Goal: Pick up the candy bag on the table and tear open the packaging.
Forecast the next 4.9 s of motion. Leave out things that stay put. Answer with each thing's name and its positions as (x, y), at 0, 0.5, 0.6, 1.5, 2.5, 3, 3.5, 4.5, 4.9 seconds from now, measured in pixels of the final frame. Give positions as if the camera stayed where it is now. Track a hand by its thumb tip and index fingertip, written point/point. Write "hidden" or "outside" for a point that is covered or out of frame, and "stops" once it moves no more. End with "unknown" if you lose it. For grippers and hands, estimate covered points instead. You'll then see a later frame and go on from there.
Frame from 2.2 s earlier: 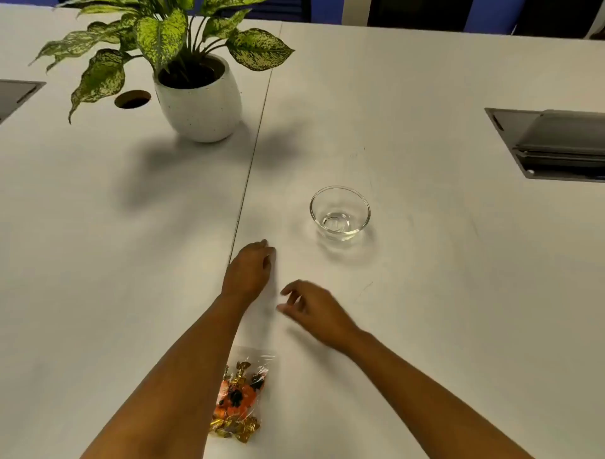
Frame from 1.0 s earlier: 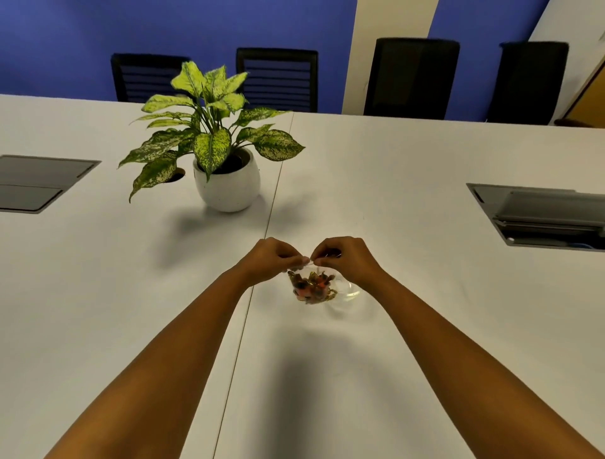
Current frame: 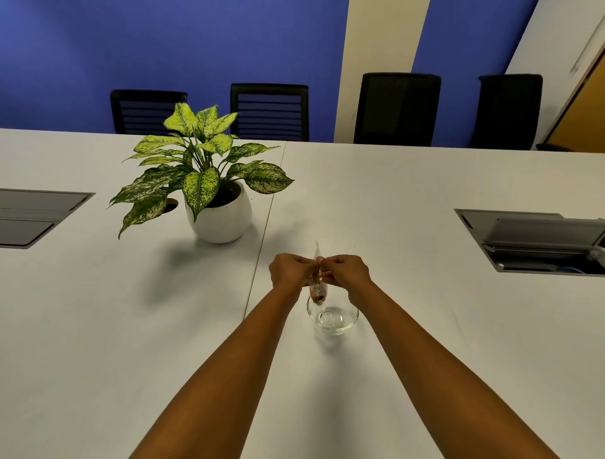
clear plastic candy bag: (319, 282) (322, 275) (322, 271) (326, 264) (326, 263) (331, 264) (328, 266) (328, 267) (333, 274)
bunch of orange and gold wrapped candies: (319, 292) (322, 287) (322, 282) (326, 275) (326, 273) (331, 274) (328, 277) (326, 273) (331, 282)
left hand: (321, 262)/(312, 265) (327, 265)/(320, 262) (326, 264)/(322, 259) (322, 248)/(320, 250) (320, 242)/(316, 244) (331, 252)/(326, 257) (329, 259)/(325, 256) (313, 249)/(313, 243) (330, 246)/(325, 246)
right hand: (318, 259)/(322, 265) (328, 256)/(327, 258) (327, 252)/(327, 254) (329, 242)/(329, 246) (330, 240)/(333, 243) (333, 243)/(332, 245) (332, 254)/(333, 259) (351, 258)/(347, 252) (341, 250)/(343, 252)

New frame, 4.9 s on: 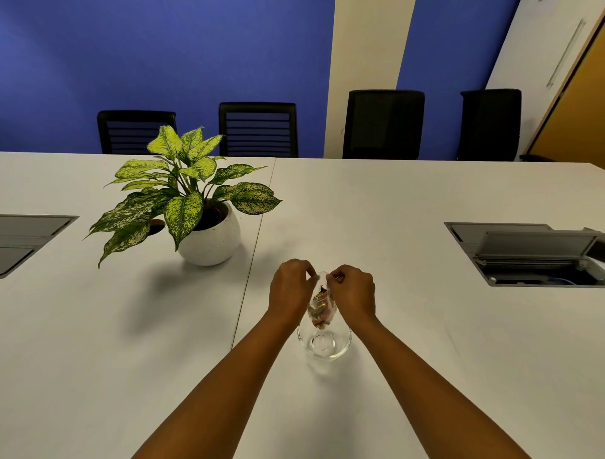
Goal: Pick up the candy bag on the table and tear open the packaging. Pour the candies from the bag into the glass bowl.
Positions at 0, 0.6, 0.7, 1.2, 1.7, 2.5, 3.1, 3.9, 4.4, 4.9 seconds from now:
clear plastic candy bag: (321, 302) (314, 298) (317, 292) (328, 298) (337, 312) (330, 315) (328, 309) (324, 305) (311, 325) (279, 397)
bunch of orange and gold wrapped candies: (320, 309) (314, 303) (316, 297) (331, 305) (346, 314) (332, 327) (323, 339) stops
left hand: (318, 271)/(313, 270) (316, 266)/(311, 268) (314, 266)/(311, 269) (328, 264)/(326, 266) (313, 297)/(309, 297) (312, 320)/(306, 321) (311, 320)/(308, 320) (295, 292)/(295, 289) (273, 321)/(275, 315) (226, 427)/(236, 390)
right hand: (330, 274)/(332, 276) (324, 276)/(321, 274) (334, 274)/(328, 270) (350, 297)/(335, 299) (363, 301)/(358, 300) (351, 302)/(349, 299) (349, 297)/(346, 292) (350, 291)/(352, 293) (340, 325)/(335, 327) (296, 408)/(297, 402)

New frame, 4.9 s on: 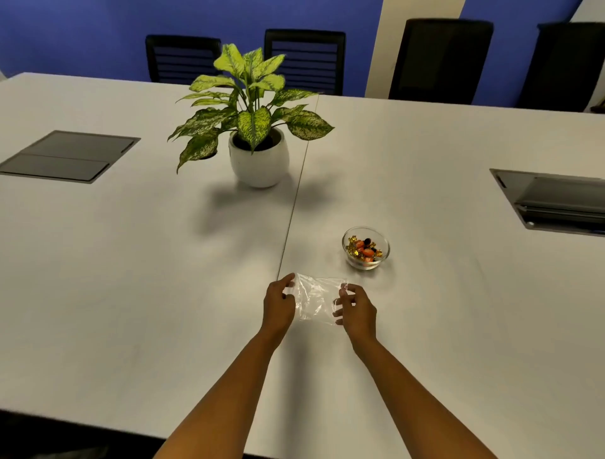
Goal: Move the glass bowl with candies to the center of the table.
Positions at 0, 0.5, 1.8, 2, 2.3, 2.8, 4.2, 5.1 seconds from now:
clear plastic candy bag: (318, 298) (302, 346) (299, 367) (299, 367) (299, 367) (299, 367) hidden hidden
small glass bowl: (366, 249) (366, 249) (366, 249) (366, 248) (365, 250) (365, 251) (300, 200) (300, 200)
bunch of orange and gold wrapped candies: (364, 251) (364, 251) (364, 251) (364, 250) (363, 253) (363, 254) (300, 204) (300, 203)
left hand: (288, 296)/(294, 274) (262, 348)/(273, 322) (345, 262)/(331, 236) (366, 263)/(352, 234) (368, 268)/(346, 226) (365, 271)/(352, 232) (301, 213)/(289, 188) (300, 209)/(291, 188)
right hand: (343, 290)/(343, 288) (320, 340)/(322, 338) (363, 271)/(388, 249) (363, 270)/(389, 241) (365, 269)/(391, 236) (365, 270)/(379, 239) (304, 212)/(313, 189) (306, 210)/(319, 189)

